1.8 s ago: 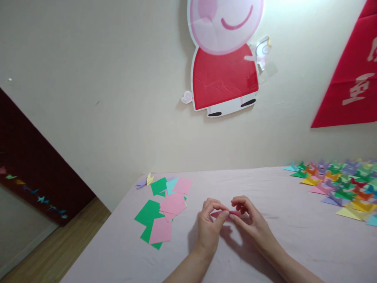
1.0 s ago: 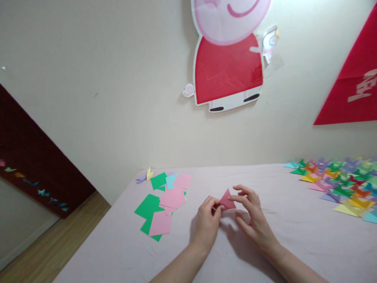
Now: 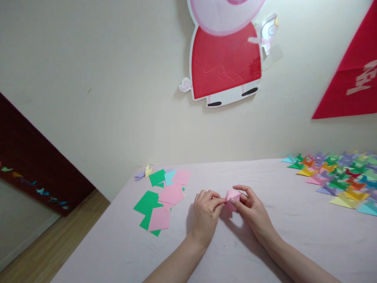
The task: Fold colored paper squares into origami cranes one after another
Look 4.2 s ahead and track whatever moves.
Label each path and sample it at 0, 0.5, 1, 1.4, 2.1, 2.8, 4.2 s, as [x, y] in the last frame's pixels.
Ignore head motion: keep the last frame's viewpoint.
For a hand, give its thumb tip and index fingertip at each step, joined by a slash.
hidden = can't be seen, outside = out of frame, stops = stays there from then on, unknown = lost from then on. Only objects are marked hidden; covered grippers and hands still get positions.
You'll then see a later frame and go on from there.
pink folded origami paper: [233, 197] [233, 200] [233, 201] [231, 200] [230, 209] [226, 198] [226, 203]
left hand: [223, 203]/[230, 202] [224, 202]/[228, 202] [223, 200]/[227, 203] [225, 202]/[228, 205] [224, 201]/[226, 204] [224, 198]/[222, 202] [221, 197]/[221, 202]
right hand: [231, 197]/[234, 189] [230, 198]/[234, 190] [230, 198]/[235, 194] [231, 198]/[234, 194] [229, 198]/[230, 205] [227, 201]/[227, 205] [223, 203]/[229, 210]

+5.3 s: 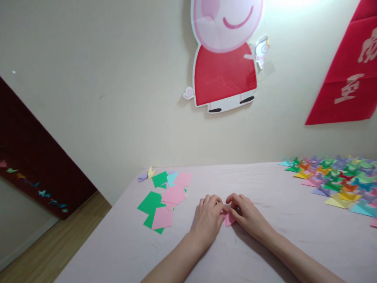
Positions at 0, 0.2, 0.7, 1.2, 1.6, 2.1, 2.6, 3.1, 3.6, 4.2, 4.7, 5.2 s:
left hand: [223, 212]/[227, 211] [224, 226]/[231, 226] [219, 233]/[227, 233] [218, 232]/[230, 225] [219, 236]/[230, 235] [219, 236]/[228, 235] [223, 239]/[233, 230] [225, 240]/[233, 231] [224, 240]/[233, 228] [227, 243]/[234, 229] [231, 239]/[231, 217] [228, 235]/[229, 225]
right hand: [231, 209]/[226, 206] [235, 212]/[232, 216] [237, 223]/[232, 228] [235, 220]/[231, 224] [233, 224]/[233, 227] [231, 217]/[233, 223] [231, 216]/[232, 223] [231, 216]/[233, 222] [233, 220]/[229, 215] [242, 204]/[237, 206] [232, 224]/[231, 229] [233, 219]/[231, 225]

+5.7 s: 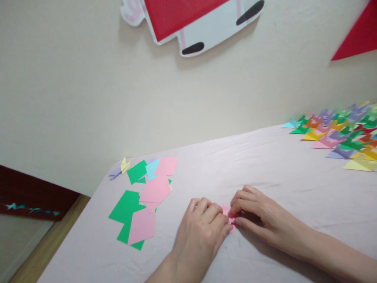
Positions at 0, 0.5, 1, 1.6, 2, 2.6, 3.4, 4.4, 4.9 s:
left hand: [232, 225]/[230, 228] [225, 219]/[226, 228] [221, 218]/[224, 223] [220, 218]/[223, 222] [218, 220]/[223, 215] [217, 227]/[223, 216] [221, 223]/[223, 215] [227, 235]/[235, 227] [231, 250]/[235, 235]
right hand: [234, 217]/[234, 223] [231, 217]/[236, 223] [232, 212]/[234, 220] [235, 209]/[232, 216] [238, 215]/[226, 215] [240, 216]/[227, 215] [233, 214]/[226, 215] [237, 221]/[239, 227] [235, 219]/[240, 226]

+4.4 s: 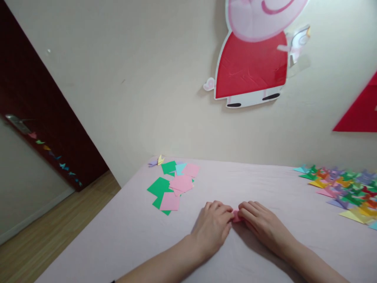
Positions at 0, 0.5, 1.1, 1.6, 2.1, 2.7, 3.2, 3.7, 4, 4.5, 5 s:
pink folded origami paper: [236, 216] [235, 214] [234, 213] [235, 213] [236, 213] [236, 215] [234, 208] [230, 212] [232, 210] stops
left hand: [232, 223]/[239, 219] [232, 233]/[237, 225] [234, 233]/[240, 223] [234, 234]/[238, 222] [234, 232]/[240, 221] [235, 231]/[236, 224] [241, 216]/[238, 205] [230, 221]/[231, 210] [229, 211]/[230, 213] [224, 208]/[227, 211] [225, 208]/[227, 211]
right hand: [241, 214]/[242, 222] [240, 214]/[242, 222] [237, 209]/[240, 216] [239, 209]/[240, 214] [241, 215]/[239, 210] [248, 207]/[243, 208] [245, 200]/[242, 202] [236, 209]/[232, 212] [236, 210]/[233, 213] [234, 207]/[235, 213] [233, 207]/[234, 212]

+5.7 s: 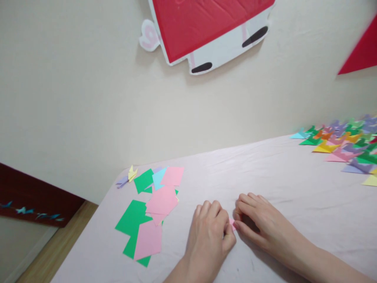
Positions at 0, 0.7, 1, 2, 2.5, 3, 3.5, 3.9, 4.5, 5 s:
pink folded origami paper: [232, 226] [232, 226] [232, 225] [231, 226] [233, 225] [231, 226] [229, 229] [227, 219] [233, 225] [230, 228]
left hand: [223, 224]/[227, 230] [223, 222]/[229, 226] [224, 221]/[228, 227] [226, 224]/[230, 224] [217, 228]/[226, 222] [224, 230]/[228, 223] [217, 237]/[227, 224] [220, 220]/[226, 223] [229, 220]/[229, 226] [230, 224]/[230, 229]
right hand: [236, 219]/[238, 225] [236, 218]/[233, 226] [236, 219]/[234, 226] [236, 224]/[233, 225] [245, 220]/[232, 224] [240, 223]/[232, 222] [243, 224]/[234, 224] [232, 221]/[236, 225] [234, 222]/[239, 232] [234, 229]/[236, 236]

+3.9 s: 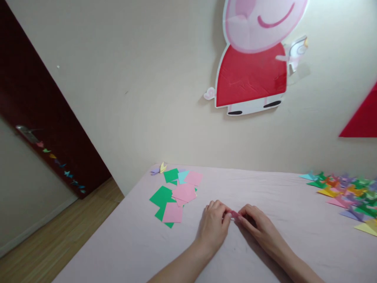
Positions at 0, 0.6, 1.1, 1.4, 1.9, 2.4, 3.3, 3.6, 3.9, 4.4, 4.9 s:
pink folded origami paper: [233, 214] [237, 216] [235, 217] [234, 216] [238, 218] [239, 218] [236, 226] [238, 226] [241, 226] [244, 222] [243, 222]
left hand: [228, 213]/[232, 216] [235, 213]/[234, 217] [235, 215]/[234, 218] [232, 216]/[233, 218] [235, 215]/[235, 220] [233, 214]/[233, 220] [226, 224]/[239, 222] [233, 228]/[238, 226] [235, 222]/[242, 225] [236, 215]/[241, 219] [235, 216]/[241, 219]
right hand: [237, 216]/[239, 221] [238, 213]/[241, 223] [238, 216]/[238, 225] [236, 215]/[238, 225] [240, 211]/[240, 213] [243, 212]/[246, 221] [245, 224]/[243, 231] [247, 222]/[246, 229] [248, 222]/[246, 228] [251, 217]/[247, 222] [246, 215]/[244, 218]

